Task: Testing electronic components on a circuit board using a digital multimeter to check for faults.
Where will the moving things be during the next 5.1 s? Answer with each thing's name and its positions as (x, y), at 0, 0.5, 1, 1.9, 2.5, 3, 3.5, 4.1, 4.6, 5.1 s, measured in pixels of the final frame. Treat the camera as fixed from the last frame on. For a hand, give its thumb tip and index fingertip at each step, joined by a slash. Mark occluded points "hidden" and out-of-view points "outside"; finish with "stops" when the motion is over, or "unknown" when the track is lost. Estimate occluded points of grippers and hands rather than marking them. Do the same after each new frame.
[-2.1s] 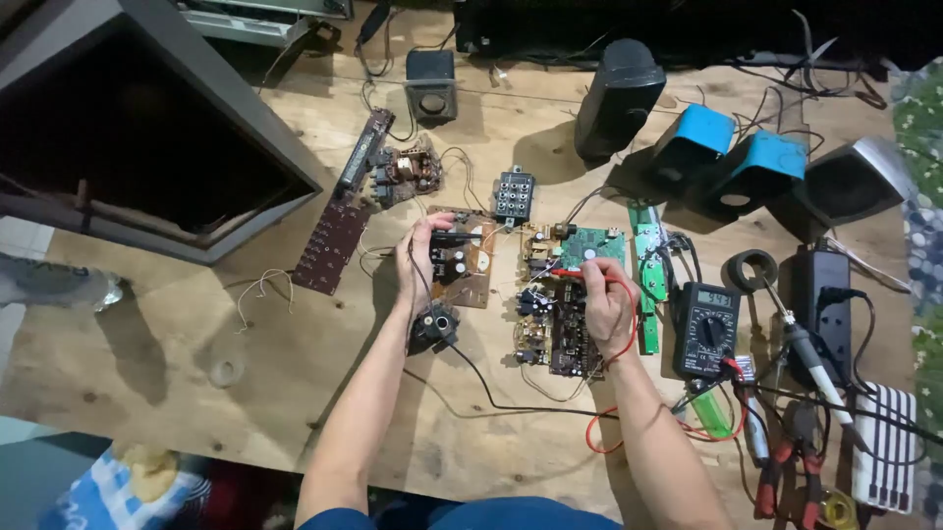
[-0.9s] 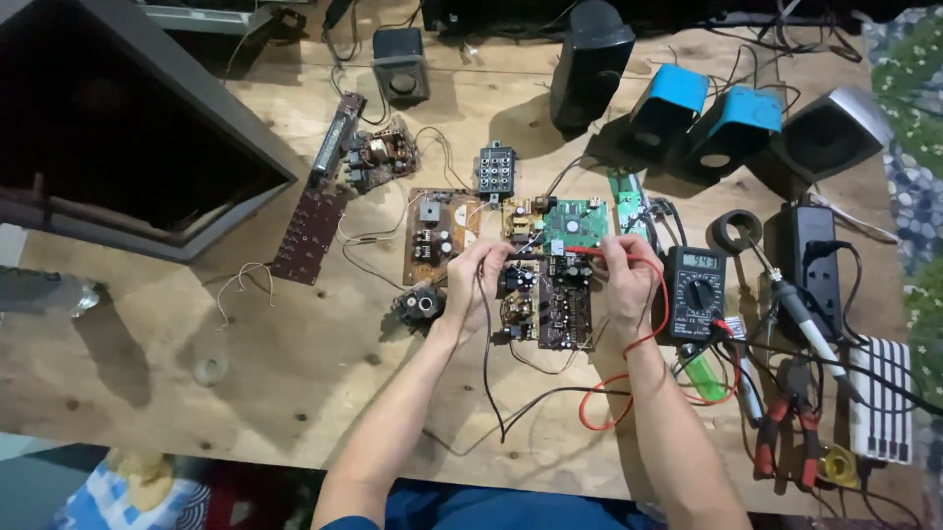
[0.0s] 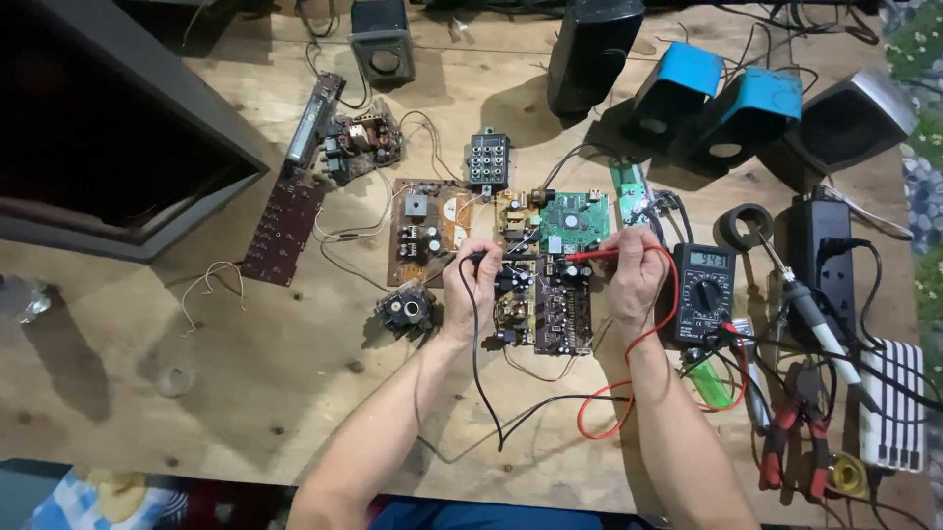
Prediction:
red multimeter probe: (592, 255) (587, 256) (588, 256) (599, 237) (589, 238) (578, 239) stops
black multimeter probe: (504, 256) (509, 261) (507, 254) (508, 252) (505, 250) (505, 240) stops
right hand: (629, 225)/(606, 247) (583, 238)/(589, 243) (590, 236)/(593, 245) (607, 227)/(603, 237) (594, 232)/(590, 241) (581, 237)/(579, 237) stops

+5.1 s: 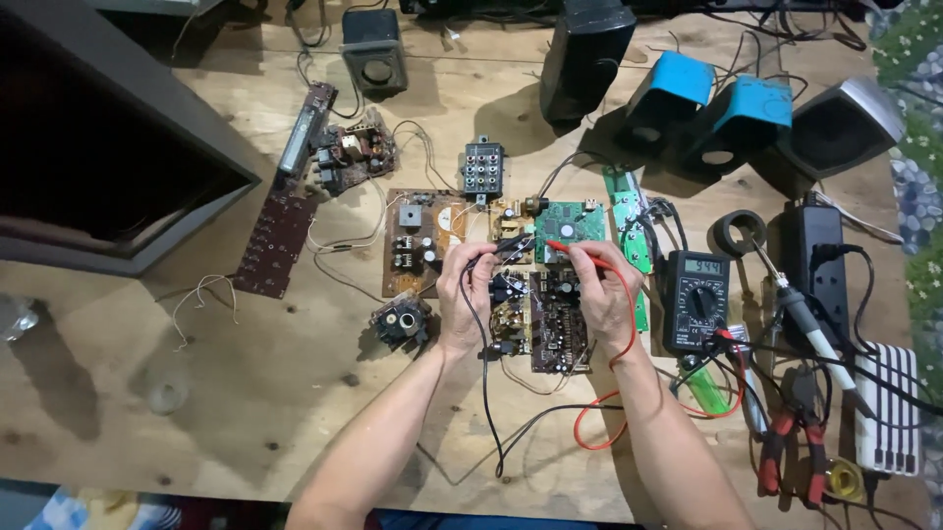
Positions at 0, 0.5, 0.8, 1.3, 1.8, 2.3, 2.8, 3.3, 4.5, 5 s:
black multimeter probe: (500, 249) (476, 249) (478, 247) (478, 246) (514, 258) stops
left hand: (492, 251)/(496, 249) (468, 252)/(470, 252) (474, 252)/(475, 251) (473, 253)/(476, 251) (529, 270)/(529, 267) stops

